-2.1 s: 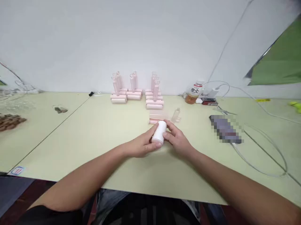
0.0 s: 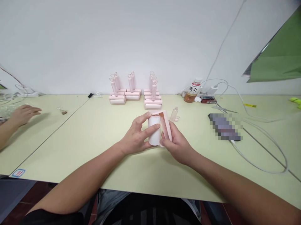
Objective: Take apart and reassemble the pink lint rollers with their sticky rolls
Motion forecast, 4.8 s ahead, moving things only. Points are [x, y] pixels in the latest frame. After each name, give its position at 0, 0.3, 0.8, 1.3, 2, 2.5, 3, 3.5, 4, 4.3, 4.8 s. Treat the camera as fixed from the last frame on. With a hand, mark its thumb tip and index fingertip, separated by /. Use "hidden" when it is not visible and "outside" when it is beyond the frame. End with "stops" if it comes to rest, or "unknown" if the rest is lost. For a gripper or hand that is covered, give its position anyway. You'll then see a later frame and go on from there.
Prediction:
white sticky roll: [154, 131] [154, 131] [150, 134] [153, 135] [155, 134] [154, 134] [153, 134] [150, 135] [146, 133] [144, 132] [140, 129]
pink roller holder: [166, 126] [166, 127] [159, 132] [161, 135] [162, 133] [161, 132] [159, 131] [154, 137] [144, 124] [144, 127] [147, 128]
clear roller handle: [174, 114] [174, 114] [174, 114] [174, 114] [174, 114] [174, 114] [174, 114] [174, 115] [172, 118] [160, 130] [160, 131]
left hand: [157, 143]/[159, 127] [156, 144]/[159, 129] [156, 150]/[159, 131] [162, 147]/[159, 131] [165, 153]/[158, 126] [165, 155]/[156, 125] [163, 147]/[154, 125] [157, 147]/[153, 130] [142, 121]/[148, 120] [133, 111]/[149, 126] [134, 113]/[149, 130]
right hand: [162, 140]/[158, 120] [162, 142]/[157, 120] [157, 145]/[149, 133] [161, 143]/[150, 126] [162, 142]/[151, 124] [160, 137]/[152, 122] [158, 135]/[151, 124] [173, 118]/[176, 112] [170, 122]/[170, 119] [163, 135]/[159, 128] [162, 135]/[158, 129]

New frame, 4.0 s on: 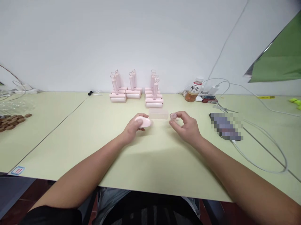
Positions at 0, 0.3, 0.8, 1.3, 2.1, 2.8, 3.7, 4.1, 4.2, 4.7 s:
white sticky roll: [147, 132] [145, 130] [141, 128] [141, 125] [145, 129] [138, 120] [140, 124] [141, 125] stops
pink roller holder: [145, 122] [145, 126] [148, 126] [148, 128] [151, 131] [144, 121] [147, 125] [148, 126] stops
clear roller handle: [173, 117] [162, 129] [162, 130] [162, 132] [164, 134] [159, 124] [163, 128] stops
pink heart-loop handle cap: [178, 118] [178, 118] [178, 118] [178, 118] [178, 118] [174, 118] [180, 131] stops
left hand: [143, 119]/[149, 119] [135, 110]/[150, 124] [135, 112]/[150, 128] [150, 122]/[145, 129] [155, 130]/[151, 133] [148, 120]/[146, 120] [151, 124]/[149, 124] [152, 125]/[149, 125] [152, 125]/[149, 125] [154, 125]/[149, 125]
right hand: [171, 121]/[172, 117] [164, 134]/[161, 127] [163, 133]/[159, 127] [162, 135]/[157, 132] [160, 138]/[155, 133] [174, 115]/[174, 120] [176, 123]/[167, 123] [180, 118]/[180, 130] [180, 118]/[181, 130] [180, 117]/[184, 131]

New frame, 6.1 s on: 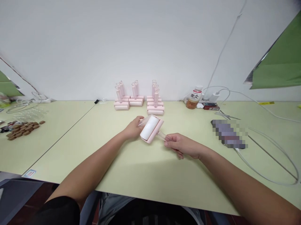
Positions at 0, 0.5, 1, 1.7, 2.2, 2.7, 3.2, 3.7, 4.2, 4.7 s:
pink roller holder: [155, 131] [156, 129] [156, 130] [156, 128] [146, 112] [138, 99] [135, 104] [137, 103] [134, 104] [134, 104]
clear roller handle: [163, 136] [162, 135] [162, 135] [160, 134] [157, 135] [129, 90] [133, 95] stops
pink heart-loop handle cap: hidden hidden hidden hidden [161, 138] [121, 83] [125, 84] [129, 86] [132, 87] [132, 87]
translucent roller cover: [143, 121] [144, 119] [145, 121] [149, 125] [143, 113] [138, 103] [135, 107] stops
pink roller holder: [156, 109] [156, 109] [156, 109] [156, 109] [156, 109] [156, 109] [156, 109] [156, 109] [158, 108] [157, 126]
clear roller handle with heart loop: [156, 99] [156, 99] [156, 99] [156, 99] [156, 99] [156, 99] [156, 99] [156, 99] [157, 97] [143, 118]
translucent roller cover: [156, 112] [156, 112] [156, 112] [156, 112] [156, 112] [156, 112] [156, 112] [156, 112] [157, 112] [164, 128]
left hand: [147, 126]/[144, 120] [142, 124]/[143, 119] [145, 128]/[146, 117] [152, 135]/[151, 118] [156, 134]/[159, 131] [134, 94]/[129, 88] [135, 100]/[133, 94] [138, 92]/[135, 87] [158, 106]/[154, 107] [153, 121]/[151, 128]
right hand: [162, 145]/[170, 147] [161, 142]/[169, 146] [160, 144]/[168, 146] [159, 141]/[165, 145] [165, 136]/[156, 142] [158, 142]/[154, 143] [158, 146]/[154, 144] [157, 148]/[154, 146] [157, 146]/[154, 145] [160, 134]/[161, 128]

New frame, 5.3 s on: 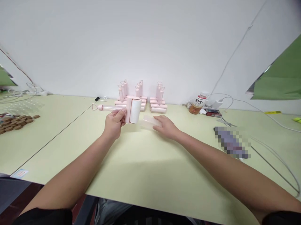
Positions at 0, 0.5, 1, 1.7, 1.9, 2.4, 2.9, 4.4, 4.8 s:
white sticky roll: [135, 111] [136, 112] [165, 132] [166, 141] [165, 140] [165, 136] [163, 133] stops
pink roller holder: [129, 110] [129, 110] [157, 132] [165, 149] [164, 148] [165, 143] [161, 144] [153, 145] [153, 145]
clear roller handle with heart loop: [111, 108] [110, 108] [140, 130] [152, 163] [151, 162] [156, 158] [154, 158] [151, 164] [151, 164]
translucent roller cover: [150, 123] [147, 121] [142, 119] stops
left hand: [128, 109]/[125, 116] [128, 109]/[124, 116] [156, 132]/[155, 135] [159, 134]/[158, 131] [159, 137]/[158, 133] [159, 134]/[157, 129] [155, 135]/[154, 130] [154, 135]/[156, 131] [152, 135]/[154, 133]
right hand: [154, 126]/[152, 118] [143, 122]/[140, 115] [162, 132]/[159, 130] [164, 145]/[159, 141] [163, 145]/[159, 142] [165, 138]/[161, 136] [163, 134]/[160, 133] [174, 133]/[167, 129] [172, 133]/[166, 130]

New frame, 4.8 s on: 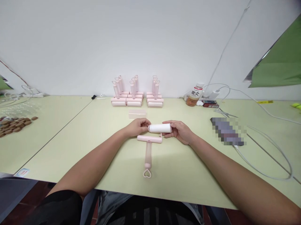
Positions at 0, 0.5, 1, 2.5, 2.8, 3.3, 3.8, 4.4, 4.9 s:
white sticky roll: [160, 128] [159, 128] [158, 125] [139, 108] [136, 104] [147, 108] [118, 105] [124, 107] [123, 108]
round pink end cap: hidden hidden hidden [162, 127] [153, 127] stops
left hand: [148, 130]/[151, 127] [149, 128]/[146, 130] [150, 123]/[147, 127] [131, 107]/[130, 111] [129, 106]/[131, 108] [144, 116]/[143, 113] [124, 113]/[120, 108] [129, 114]/[125, 109] [128, 115]/[127, 109]
right hand: [168, 126]/[163, 124] [167, 128]/[163, 125] [168, 127]/[164, 122] [162, 129]/[157, 124] [153, 127]/[150, 120] [147, 112]/[150, 109] [144, 118]/[141, 114] [144, 117]/[141, 116] [143, 113]/[139, 108]

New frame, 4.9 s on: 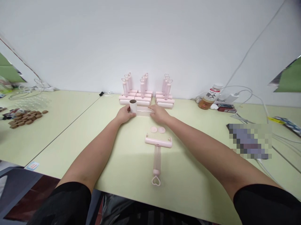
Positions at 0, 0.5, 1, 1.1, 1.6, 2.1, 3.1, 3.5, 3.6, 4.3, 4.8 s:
pink roller holder: [159, 142] [159, 142] [159, 142] [159, 142] [159, 142] [161, 148] [162, 140] [162, 139] [161, 139] [148, 114] [148, 116]
clear roller handle with heart loop: [157, 162] [157, 162] [157, 162] [157, 162] [157, 162] [155, 170] [171, 139] [171, 138] [171, 137] [171, 130] [169, 132]
round pink end cap: [154, 129] [154, 129] [144, 123] [143, 122] [143, 123] [142, 123] [142, 123] [142, 123] [142, 123] [142, 123] hidden
round pink end cap: [161, 130] [161, 130] [151, 124] stops
left hand: [136, 114]/[134, 108] [139, 115]/[134, 115] [145, 125]/[138, 123] [144, 123]/[137, 122] [151, 125]/[148, 127] [159, 146]/[154, 146] [170, 141]/[166, 139] [169, 139]/[164, 136] [169, 138]/[164, 135] [142, 114]/[143, 114] [143, 116]/[143, 118]
right hand: [151, 113]/[147, 107] [162, 123]/[160, 122] [153, 124]/[154, 122] [151, 122]/[152, 120] [155, 119]/[160, 123] [166, 136]/[180, 143] [172, 141]/[167, 136] [172, 140]/[167, 136] [172, 139]/[166, 135] [175, 133]/[171, 129] [174, 134]/[170, 129]

